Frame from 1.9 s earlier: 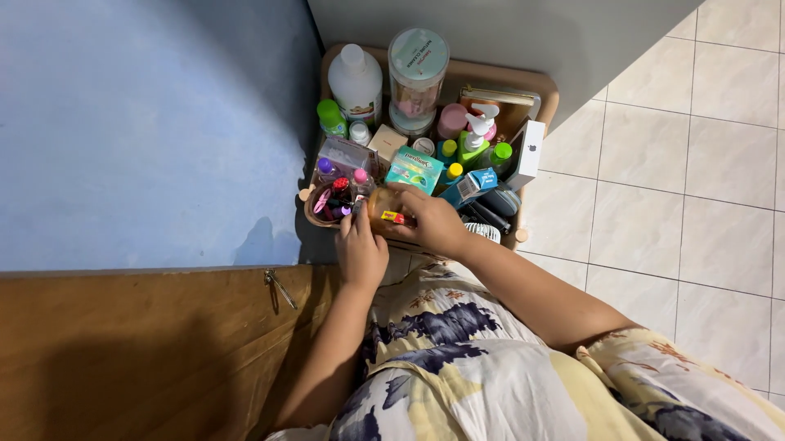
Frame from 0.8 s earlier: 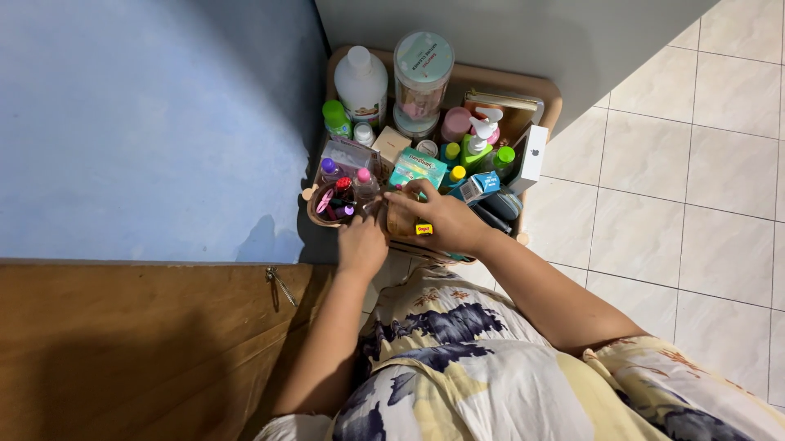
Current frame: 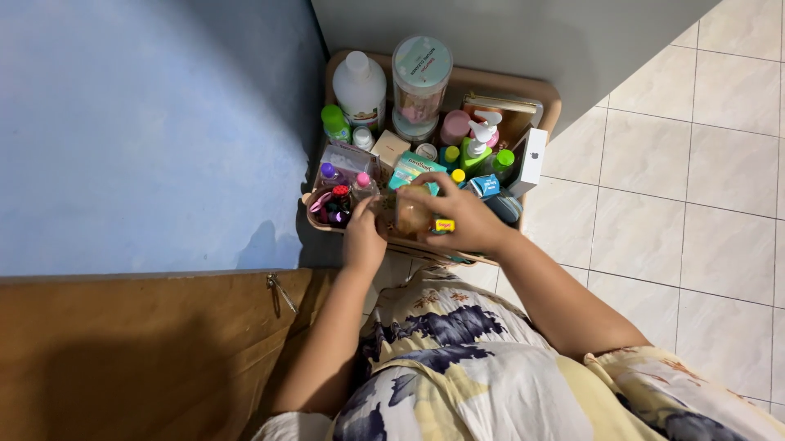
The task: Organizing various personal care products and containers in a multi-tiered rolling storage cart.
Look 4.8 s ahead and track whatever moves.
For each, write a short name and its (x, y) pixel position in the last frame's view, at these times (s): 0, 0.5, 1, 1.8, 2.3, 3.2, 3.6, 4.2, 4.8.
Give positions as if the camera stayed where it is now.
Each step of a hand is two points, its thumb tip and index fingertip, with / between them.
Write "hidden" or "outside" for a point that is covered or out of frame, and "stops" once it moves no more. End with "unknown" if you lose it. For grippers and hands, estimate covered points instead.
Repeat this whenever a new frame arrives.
amber translucent bottle: (412, 212) (406, 170) (382, 185) stops
slim yellow box: (444, 225) (455, 181) (399, 197) (399, 220) (410, 229) stops
blue carton: (482, 187) (482, 187) (482, 187) (482, 187) (453, 207) (416, 180) (382, 193) (393, 194) (413, 200)
small white and red box: (365, 217) (362, 220) (362, 220) (362, 220) (362, 220) (362, 220) (362, 220) (370, 224) (378, 228)
left hand: (377, 221)/(376, 203) (415, 215)/(409, 212) (419, 243)/(412, 217) (396, 236)/(388, 206) (417, 235)/(410, 221) (412, 221)/(397, 224) (423, 232)/(403, 225) (392, 226)/(377, 223) (391, 233)/(377, 215)
right hand: (420, 237)/(399, 193) (415, 198)/(408, 138) (398, 202)/(373, 176) (404, 232)/(399, 215) (472, 211)/(461, 182) (433, 186)/(430, 150) (392, 200)/(390, 169) (400, 199)/(399, 167) (420, 201)/(419, 173)

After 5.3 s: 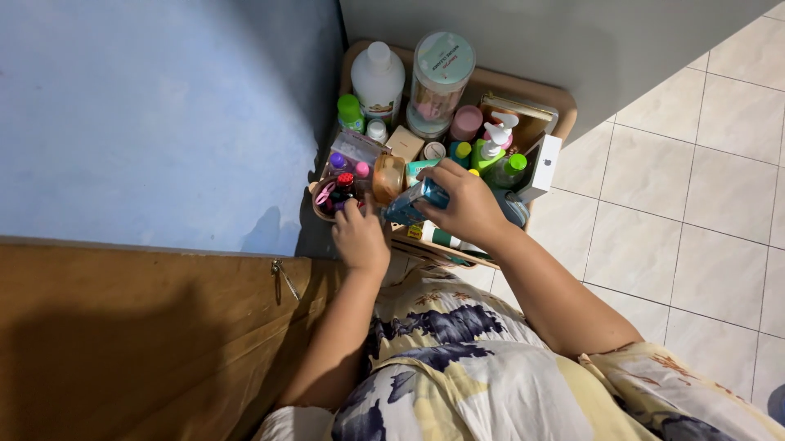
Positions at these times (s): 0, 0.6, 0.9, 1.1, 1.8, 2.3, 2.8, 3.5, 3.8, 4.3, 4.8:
blue carton: (415, 202) (402, 214) (402, 214) (403, 213) (402, 212) (400, 215) stops
white and green handheld fan: (451, 240) (451, 240) (451, 240) (451, 240) (451, 240) (451, 240) (451, 240) (469, 223) (474, 224) (494, 240) (511, 247)
dark blue-grey pouch: (513, 208) (513, 208) (513, 208) (513, 208) (513, 208) (513, 208) (513, 208) (513, 208) (513, 208) (497, 201) (502, 203)
left hand: (381, 224)/(365, 197) (373, 225)/(361, 200) (375, 227)/(372, 219) (372, 226)/(372, 221) (401, 227)/(384, 202) (409, 227)/(406, 204) (430, 248)/(428, 238) (447, 246)/(424, 214) (456, 243)/(433, 209) (471, 260)/(459, 231) (478, 267)/(477, 227)
right hand: (420, 204)/(419, 179) (403, 224)/(395, 197) (401, 225)/(396, 199) (399, 224)/(398, 199) (424, 225)/(420, 218) (430, 222)/(429, 216) (490, 245)/(466, 226) (472, 219)/(468, 217) (473, 247)/(475, 250) (496, 214)/(491, 195) (479, 208)/(474, 199)

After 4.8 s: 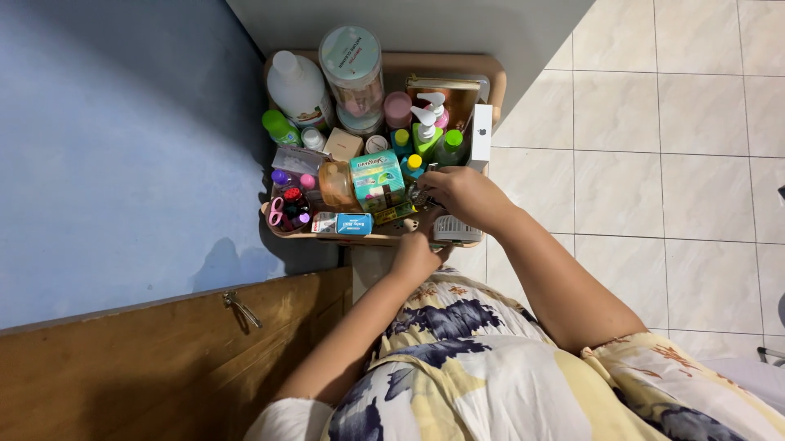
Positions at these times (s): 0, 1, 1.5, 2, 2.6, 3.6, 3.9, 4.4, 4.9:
metal wristwatch: hidden (410, 227) (418, 209) (430, 183) (587, 14) hidden hidden hidden hidden
left hand: (447, 250)/(438, 211) (394, 244)/(395, 234) (395, 243)/(394, 237) (424, 193)/(426, 186) (445, 194)/(434, 171) (423, 189)/(421, 184) (386, 202)/(388, 198) (380, 212)/(388, 207) (371, 208)/(381, 203)
right hand: (430, 193)/(423, 186) (421, 212)/(414, 211) (411, 224)/(416, 223) (427, 179)/(428, 158) (569, 33)/(572, 32) outside (430, 166)/(413, 173) (412, 224)/(414, 222) (419, 202)/(416, 205)

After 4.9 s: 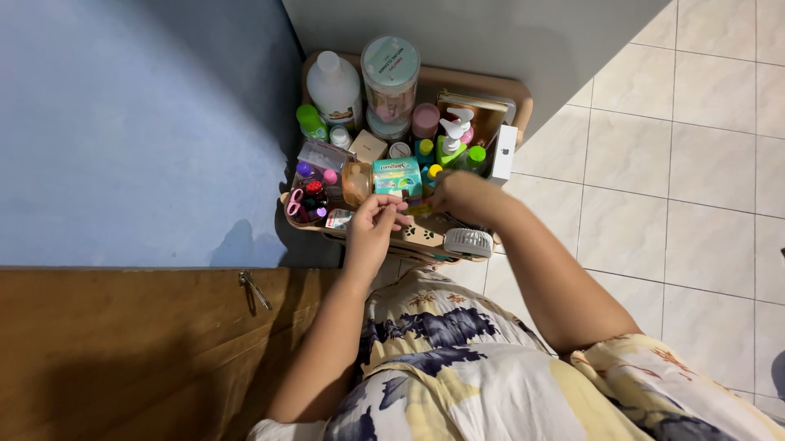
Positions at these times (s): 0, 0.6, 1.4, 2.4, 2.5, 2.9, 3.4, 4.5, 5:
slim yellow box: (420, 208) (451, 195) hidden (401, 233) (399, 231) (393, 217) stops
black oblong case: (467, 217) (467, 217) (467, 217) (467, 217) (467, 217) (467, 217) (467, 217) (452, 223) (455, 224)
left hand: (392, 207)/(403, 203) (422, 208)/(419, 191) (393, 216)/(401, 210) (397, 256)/(393, 247) (395, 256)/(390, 248) (398, 256)/(398, 249) (418, 261)/(413, 244) (423, 240)/(434, 217) (431, 237)/(434, 218)
right hand: (438, 209)/(433, 211) (463, 189)/(460, 184) (413, 236)/(416, 241) (398, 236)/(405, 224) (397, 239)/(402, 228) (407, 234)/(394, 211) (479, 194)/(477, 198) (470, 223)/(478, 207) (481, 221)/(484, 201)

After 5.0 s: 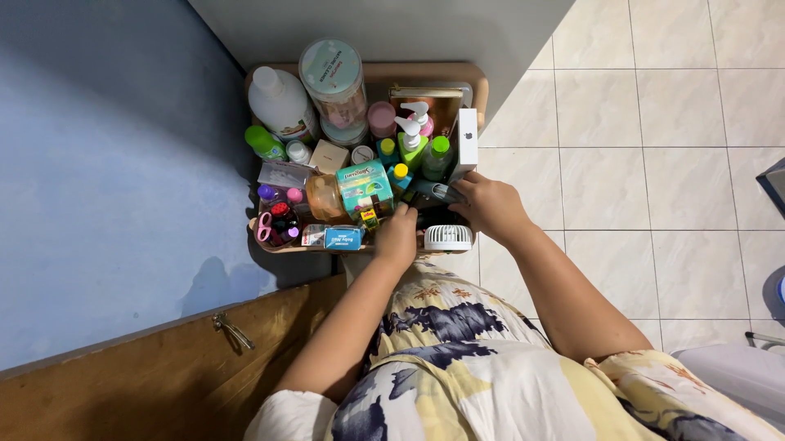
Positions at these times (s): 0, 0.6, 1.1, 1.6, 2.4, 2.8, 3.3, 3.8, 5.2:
black oblong case: (434, 216) (451, 213) (452, 213) (454, 216) hidden hidden hidden hidden hidden
left hand: (412, 233)/(412, 213) (447, 209)/(446, 199) (418, 210)/(426, 205) (410, 230)/(415, 222) (392, 264)/(396, 262) (394, 263)/(398, 256) (396, 257)/(401, 250) stops
right hand: (458, 209)/(457, 189) (464, 199)/(461, 184) (475, 199)/(470, 193) (439, 227)/(439, 209) (413, 219)/(408, 216) (411, 237)/(416, 214) (424, 229)/(421, 210) (416, 228)/(420, 218) (427, 202)/(433, 206)

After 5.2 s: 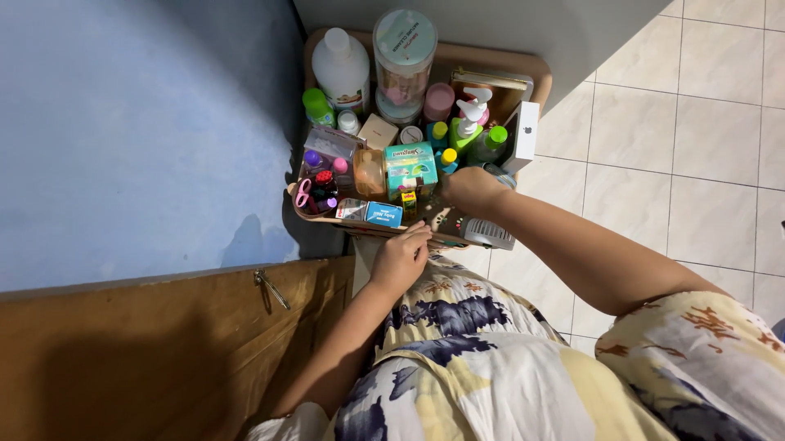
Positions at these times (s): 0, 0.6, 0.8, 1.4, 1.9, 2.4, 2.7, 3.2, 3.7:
clear jar with mint lid: (405, 55) (405, 55) (402, 58) (457, 179) (442, 210) (439, 208) (447, 207) stops
left hand: (424, 241)/(432, 238) (423, 246)/(424, 252) (423, 251)/(423, 253) (423, 247)/(423, 252) (420, 241)/(423, 241) (421, 257)/(418, 251) (423, 258)/(423, 247) (423, 250)/(428, 230) (423, 258)/(430, 231)
right hand: (460, 196)/(466, 201) (402, 109)/(412, 96) (394, 91)/(409, 47) (462, 204)/(451, 135) (443, 241)/(434, 192) (431, 235)/(444, 196) (453, 239)/(459, 205) (515, 267)/(505, 256) (514, 265)/(493, 241)

